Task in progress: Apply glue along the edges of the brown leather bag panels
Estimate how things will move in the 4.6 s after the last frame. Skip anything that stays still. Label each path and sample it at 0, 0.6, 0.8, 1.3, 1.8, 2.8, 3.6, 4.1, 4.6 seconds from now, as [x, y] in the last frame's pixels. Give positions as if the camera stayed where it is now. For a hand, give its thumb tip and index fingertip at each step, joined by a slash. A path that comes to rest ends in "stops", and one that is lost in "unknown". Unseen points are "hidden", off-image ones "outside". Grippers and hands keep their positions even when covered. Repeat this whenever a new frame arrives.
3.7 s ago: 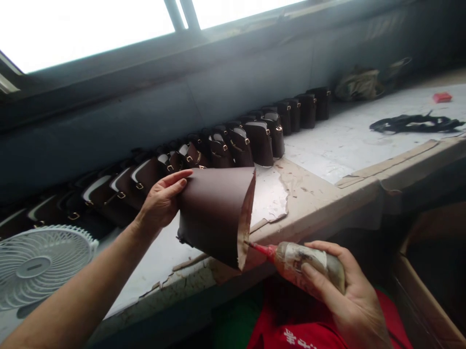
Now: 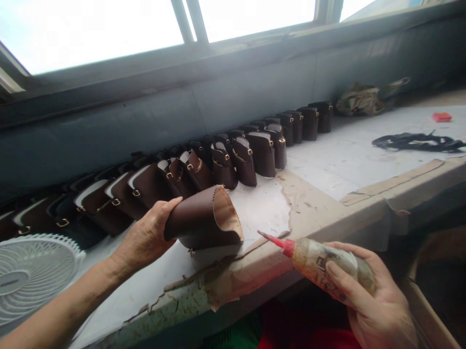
brown leather bag panel: [205, 221] [203, 262] [207, 255] [205, 275] [208, 281] [208, 281] [208, 277] [206, 281] [203, 293]
glue bottle with red nozzle: [328, 269] [340, 276] [342, 284] [306, 267] [306, 265] [311, 281] [315, 290] [317, 318] [315, 312]
left hand: [175, 229]/[182, 200] [169, 246]/[181, 218] [171, 245]/[190, 215] [165, 250]/[196, 227] [166, 248]/[197, 231] [168, 248]/[196, 233] [163, 254]/[191, 231] [160, 258]/[188, 235] [149, 278]/[171, 253]
right hand: [330, 262]/[335, 247] [340, 270]/[345, 253] [343, 277]/[345, 259] [307, 267]/[310, 251] [310, 269]/[311, 252] [314, 281]/[311, 260] [319, 297]/[318, 278] [318, 313]/[317, 290] [320, 315]/[319, 293]

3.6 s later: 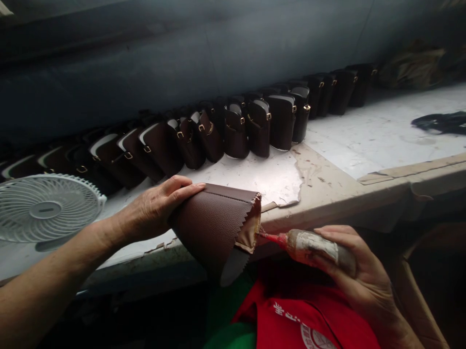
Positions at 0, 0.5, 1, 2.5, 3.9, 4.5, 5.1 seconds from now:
brown leather bag panel: [216, 229] [215, 232] [212, 240] [211, 245] stops
glue bottle with red nozzle: [315, 251] [314, 272] [312, 267] [309, 257] [311, 271] [314, 275] [319, 266]
left hand: [176, 205]/[203, 186] [173, 208]/[201, 189] [164, 223]/[185, 202] [161, 245]/[180, 225] [174, 253]/[179, 236] [173, 250]/[180, 237] [171, 246]/[178, 235]
right hand: [318, 257]/[322, 241] [314, 268]/[318, 251] [315, 270]/[320, 253] [312, 260]/[316, 245] [314, 273]/[317, 257] [315, 273]/[319, 257] [319, 265]/[325, 250]

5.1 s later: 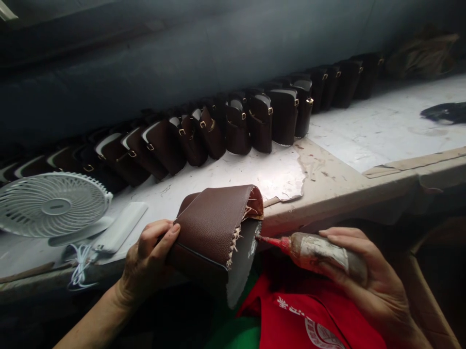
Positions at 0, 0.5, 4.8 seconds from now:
brown leather bag panel: [217, 239] [219, 242] [227, 240]
glue bottle with red nozzle: [322, 258] [320, 289] hidden
left hand: [175, 240]/[181, 228] [177, 243]/[177, 233] [219, 199]/[218, 179]
right hand: [322, 257]/[328, 241] [322, 283]/[323, 264] unknown

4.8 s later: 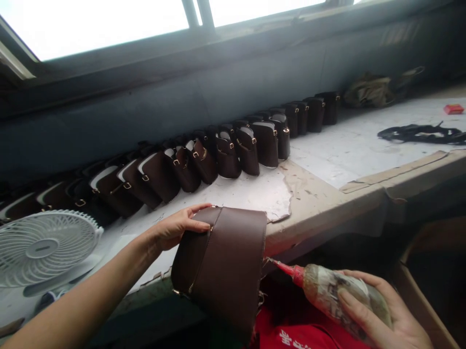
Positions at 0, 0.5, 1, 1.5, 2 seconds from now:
brown leather bag panel: [222, 269] [210, 214] [205, 221] [204, 215] [206, 224]
glue bottle with red nozzle: hidden hidden [356, 287] [316, 254] [307, 258]
left hand: [213, 226]/[211, 204] [184, 204]/[182, 174] [171, 234]/[179, 198] [166, 223]/[171, 195] [171, 221]/[174, 196]

